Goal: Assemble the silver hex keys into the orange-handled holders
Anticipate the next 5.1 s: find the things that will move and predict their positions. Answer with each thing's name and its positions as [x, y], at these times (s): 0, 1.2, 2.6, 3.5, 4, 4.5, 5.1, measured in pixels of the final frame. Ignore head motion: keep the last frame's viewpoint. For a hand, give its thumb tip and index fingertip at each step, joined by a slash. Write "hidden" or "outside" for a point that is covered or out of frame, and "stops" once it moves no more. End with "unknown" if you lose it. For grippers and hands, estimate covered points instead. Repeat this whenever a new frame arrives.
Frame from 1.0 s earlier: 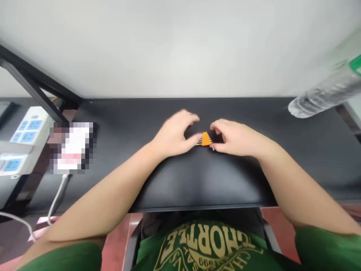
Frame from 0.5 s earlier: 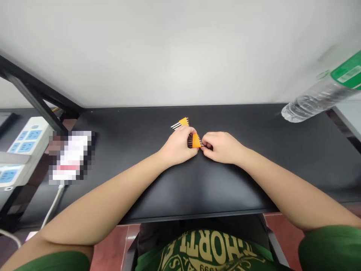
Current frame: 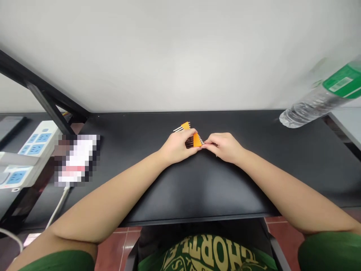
orange hex key holder: [197, 141] [194, 137] [192, 132] [196, 136] [192, 134] [198, 138] [192, 132]
large silver hex key: [199, 147] [206, 153] [205, 149] stops
medium silver hex key: hidden hidden hidden [201, 136] [207, 138] [206, 140] [205, 143]
left hand: [200, 148]/[197, 140] [196, 142]/[193, 128] [195, 138]/[191, 129] [197, 142]/[195, 132] [194, 138]/[192, 127] [199, 143]/[197, 133] [192, 138]/[192, 127]
right hand: [203, 145]/[208, 149] [209, 145]/[214, 146] [199, 152]/[204, 149] [205, 141]/[205, 140] [209, 142]/[210, 141] [206, 139]/[206, 140] [216, 137]/[214, 139]

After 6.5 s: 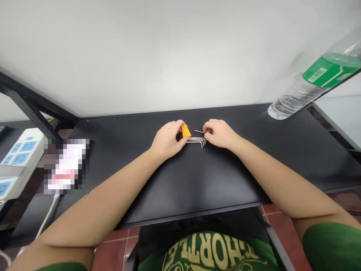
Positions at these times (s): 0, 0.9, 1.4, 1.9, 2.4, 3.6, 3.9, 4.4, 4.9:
orange hex key holder: [186, 132] [192, 137] [186, 133] [188, 134] [189, 136] [176, 126] [178, 128] [178, 130] [180, 132]
thin silver hex key: hidden hidden hidden hidden [195, 129] [204, 134] [200, 136] hidden hidden
left hand: [187, 137]/[185, 128] [193, 143]/[191, 135] [188, 139]/[186, 129] [190, 140]/[189, 130] [190, 141]/[190, 131] [180, 132]/[175, 123] [180, 134]/[177, 124] [179, 136]/[178, 126] [182, 139]/[179, 128]
right hand: [208, 134]/[206, 135] [197, 135]/[195, 135] [208, 132]/[206, 130] [204, 134]/[202, 135] [204, 134]/[200, 130] [208, 133]/[205, 133] [209, 134]/[202, 136] [199, 144]/[198, 145] [205, 138]/[202, 140]

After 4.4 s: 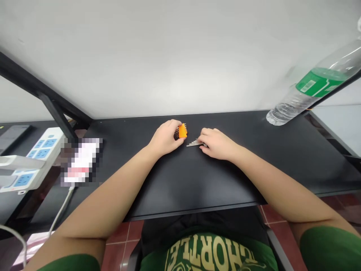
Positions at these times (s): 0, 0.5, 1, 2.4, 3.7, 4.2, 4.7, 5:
orange hex key holder: [182, 132] [185, 134] [185, 136] [186, 137] [189, 137] [190, 136] [188, 137] [183, 133]
large silver hex key: [194, 145] [196, 137] [196, 137] hidden hidden hidden hidden hidden
large silver hex key: [194, 144] [194, 144] [194, 144] [198, 140] [193, 145] [186, 145] [187, 143] hidden
left hand: [183, 137]/[183, 128] [186, 140]/[183, 131] [186, 142]/[184, 132] [185, 142]/[186, 133] [191, 143]/[190, 130] [194, 144]/[192, 129] [192, 143]/[188, 136] [186, 141]/[184, 133]
right hand: [202, 146]/[200, 146] [207, 140]/[204, 141] [206, 135]/[204, 140] [208, 140]/[206, 142] [192, 144]/[191, 139] [193, 141]/[193, 142] [193, 137]/[191, 141] [206, 140]/[203, 141]

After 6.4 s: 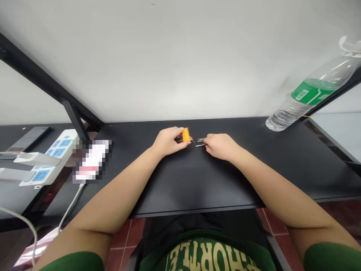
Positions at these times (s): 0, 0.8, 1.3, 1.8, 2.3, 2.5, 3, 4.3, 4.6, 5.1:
orange hex key holder: [186, 136] [190, 142] [191, 143] [190, 142] [190, 142] [190, 144] stops
left hand: [189, 142]/[185, 135] [192, 147]/[188, 141] [194, 149]/[190, 143] [192, 148]/[189, 142] [192, 148]/[189, 141] [192, 148]/[189, 141] [193, 149]/[190, 141] stops
right hand: [208, 145]/[208, 147] [206, 140]/[205, 144] [201, 143]/[197, 147] [206, 140]/[204, 142] [210, 145]/[210, 147] [208, 149]/[208, 151] [206, 143]/[203, 146] [211, 141]/[210, 144] [209, 144]/[208, 146] [207, 142]/[204, 145]

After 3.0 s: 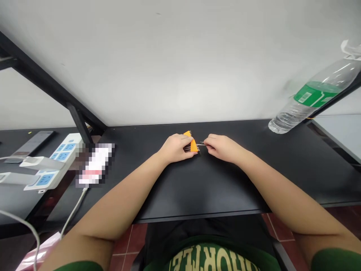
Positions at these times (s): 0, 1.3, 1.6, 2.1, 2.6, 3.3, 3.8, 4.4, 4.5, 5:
small silver hex key: hidden [204, 141] [204, 141] hidden hidden hidden [212, 146] [202, 143] stops
right hand: [210, 146]/[207, 149] [214, 144]/[213, 146] [213, 147]/[211, 149] [210, 145]/[207, 148] [210, 145]/[202, 148] [203, 144]/[202, 147] [218, 148]/[217, 149] [208, 141]/[203, 147] stops

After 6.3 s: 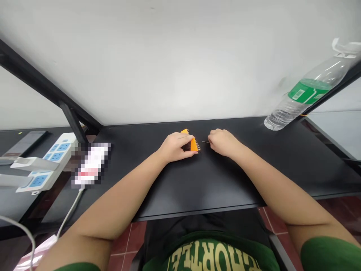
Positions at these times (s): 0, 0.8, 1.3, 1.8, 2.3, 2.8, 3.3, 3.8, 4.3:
orange hex key holder: [194, 146] [195, 146] [195, 147] [194, 146] [196, 146] [200, 150] [198, 144] [204, 140] [211, 130]
thin silver hex key: [206, 142] [201, 141] [199, 140] [197, 138] [199, 139] hidden hidden hidden hidden
left hand: [197, 152]/[196, 141] [198, 152]/[196, 142] [198, 153]/[196, 143] [198, 152]/[195, 141] [199, 153]/[199, 140] [202, 155]/[202, 143] [200, 150]/[200, 138] [193, 142]/[190, 127] [189, 142]/[187, 136]
right hand: [213, 142]/[212, 144] [209, 143]/[204, 147] [205, 139]/[200, 143] [202, 138]/[198, 137] [207, 138]/[204, 136] [202, 144]/[197, 141] [201, 139]/[196, 136] [202, 138]/[202, 136] [208, 131]/[205, 127]

